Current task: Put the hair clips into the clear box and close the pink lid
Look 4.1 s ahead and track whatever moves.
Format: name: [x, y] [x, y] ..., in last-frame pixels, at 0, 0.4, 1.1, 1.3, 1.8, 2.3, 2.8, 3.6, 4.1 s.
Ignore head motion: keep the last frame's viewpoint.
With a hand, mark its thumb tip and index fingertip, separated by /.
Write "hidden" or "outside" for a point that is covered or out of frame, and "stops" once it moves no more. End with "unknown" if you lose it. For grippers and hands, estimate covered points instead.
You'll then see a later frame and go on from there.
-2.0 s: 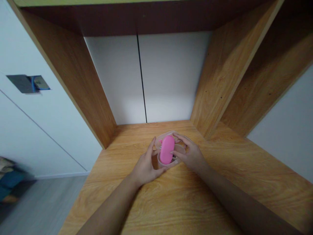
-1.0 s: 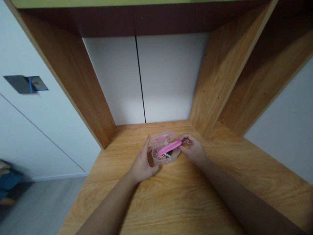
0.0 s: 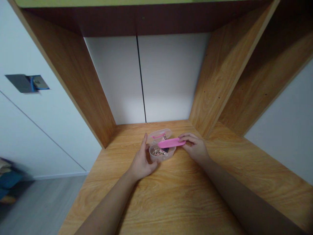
pink oval lid: [172, 143] [171, 141] [175, 141] [176, 143] [180, 136] [188, 149] [187, 151] [188, 147] [188, 147]
right hand: [181, 142]/[179, 142] [180, 142]/[177, 141] [182, 143]/[177, 139] [183, 143]/[177, 138] [181, 140]/[180, 141] [190, 146]/[195, 152] [190, 146]/[191, 146] [193, 137]/[189, 135] [182, 128]/[182, 126]

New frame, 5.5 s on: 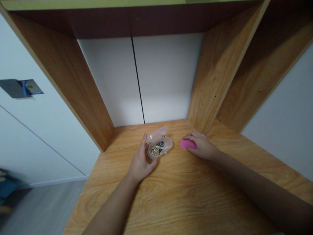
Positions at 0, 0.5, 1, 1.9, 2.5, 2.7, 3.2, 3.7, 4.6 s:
clear plastic box with hinged lid: [160, 147] [166, 148] [169, 148] [155, 143] [152, 145] stops
pink oval lid: [191, 146] [191, 146] [191, 146] [191, 146] [191, 145] [192, 140] [196, 142] [197, 148] [199, 145]
black hair clips: [160, 145] hidden hidden [173, 148] [173, 148] [173, 148] [173, 148] [173, 148] [182, 152]
bunch of gold hair clips: [156, 150] hidden hidden [173, 157] stops
left hand: [157, 158]/[145, 135] [157, 158]/[163, 144] [167, 162]/[175, 159] [153, 151]/[145, 139] [151, 151]/[143, 138] [150, 151]/[142, 138] [149, 154]/[144, 138] stops
right hand: [188, 146]/[184, 141] [182, 139]/[177, 134] [186, 141]/[180, 138] [186, 138]/[183, 126] [191, 150]/[189, 139] [191, 145]/[190, 136] [195, 145]/[187, 140] [185, 138]/[184, 140] [177, 156]/[175, 153]

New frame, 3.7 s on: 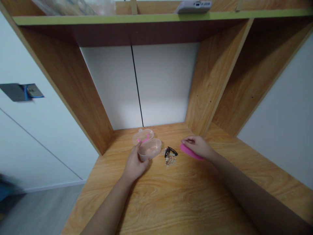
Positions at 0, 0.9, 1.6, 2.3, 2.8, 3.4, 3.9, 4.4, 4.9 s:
black hair clips: [171, 151] [179, 155] [174, 153] stops
right hand: [182, 142]/[181, 143] [174, 159]/[172, 157] [174, 155]/[172, 153] [175, 148]/[176, 149] [177, 151]/[177, 150] [171, 152]/[173, 154] [172, 156]/[171, 152] [173, 154]/[172, 153] [168, 157]/[167, 155]

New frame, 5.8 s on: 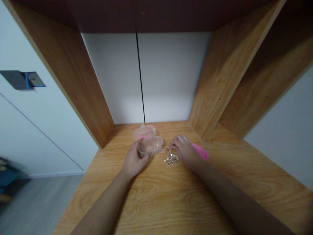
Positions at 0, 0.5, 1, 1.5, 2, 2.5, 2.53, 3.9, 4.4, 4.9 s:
clear plastic box with hinged lid: [151, 146] [156, 149] [156, 150] [154, 148] [148, 142] [151, 145] [151, 145] [151, 145] [151, 145] [158, 150]
black hair clips: [173, 146] [168, 143] [164, 148] [160, 149] [144, 144] [148, 147] [148, 147] [148, 147] [148, 147] [155, 152]
gold hair clip: hidden hidden hidden hidden hidden [173, 156] [173, 156] [175, 155] [175, 150] [170, 144]
left hand: [149, 152]/[144, 139] [151, 156]/[147, 140] [152, 156]/[148, 140] [150, 152]/[145, 139] [146, 148]/[139, 136] [148, 151]/[142, 138] [148, 151]/[142, 138] [148, 150]/[142, 138] [148, 151]/[142, 138] [154, 157]/[150, 141]
right hand: [171, 147]/[170, 148] [176, 146]/[172, 148] [169, 149]/[167, 151] [175, 144]/[170, 142] [176, 144]/[171, 143] [174, 147]/[172, 148] [174, 148]/[171, 149] [177, 156]/[178, 156] [175, 152]/[178, 154] [171, 145]/[172, 145]

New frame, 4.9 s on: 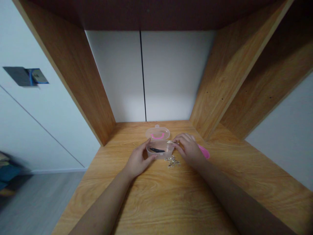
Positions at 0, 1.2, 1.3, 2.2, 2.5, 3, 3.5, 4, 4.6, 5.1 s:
clear plastic box with hinged lid: [159, 149] [163, 152] [163, 152] [156, 145] stops
black hair clips: [157, 150] [160, 153] [159, 152] [152, 147] stops
gold hair clip: [172, 143] [168, 148] [168, 154] hidden hidden hidden hidden hidden hidden hidden
left hand: [155, 155]/[152, 139] [157, 159]/[155, 141] [157, 159]/[155, 141] [151, 150]/[147, 136] stops
right hand: [173, 144]/[173, 144] [171, 149]/[170, 147] [171, 149]/[170, 147] [177, 157]/[176, 158] [176, 158]/[175, 159] [176, 161]/[176, 161] [177, 148]/[178, 150] [172, 163]/[175, 160] [173, 165]/[173, 163] [172, 165]/[170, 163]

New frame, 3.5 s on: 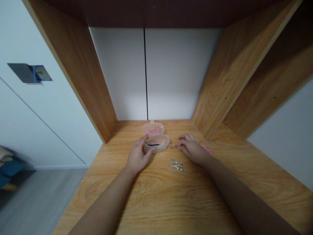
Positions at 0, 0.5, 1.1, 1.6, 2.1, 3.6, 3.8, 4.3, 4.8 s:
clear plastic box with hinged lid: [157, 143] [157, 143] [157, 143] [157, 143] [158, 144] [163, 149] [160, 146] [159, 145] [157, 145]
pink oval lid: [204, 148] [204, 148] [204, 148] [204, 148] [204, 148] [195, 146] [196, 146] [202, 144] [204, 146]
black hair clips: [153, 145] [153, 145] [153, 144] [153, 144] [155, 146] [157, 151] [153, 148] hidden hidden
bunch of gold hair clips: [177, 166] [177, 166] [179, 160] [178, 159] [180, 154] [164, 149] [160, 148] [159, 147] [157, 147]
left hand: [153, 148]/[149, 134] [153, 148]/[149, 135] [153, 148]/[149, 134] [154, 148]/[149, 135] [154, 149]/[150, 135] [157, 155]/[156, 139] [154, 151]/[152, 137] [154, 150]/[151, 137] [153, 149]/[150, 137]
right hand: [179, 147]/[179, 149] [174, 162]/[177, 158] [175, 163]/[175, 161] [174, 164]/[172, 161] [175, 157]/[173, 156] [189, 140]/[191, 130] [188, 145]/[192, 133] [196, 141]/[199, 133] [180, 162]/[179, 161]

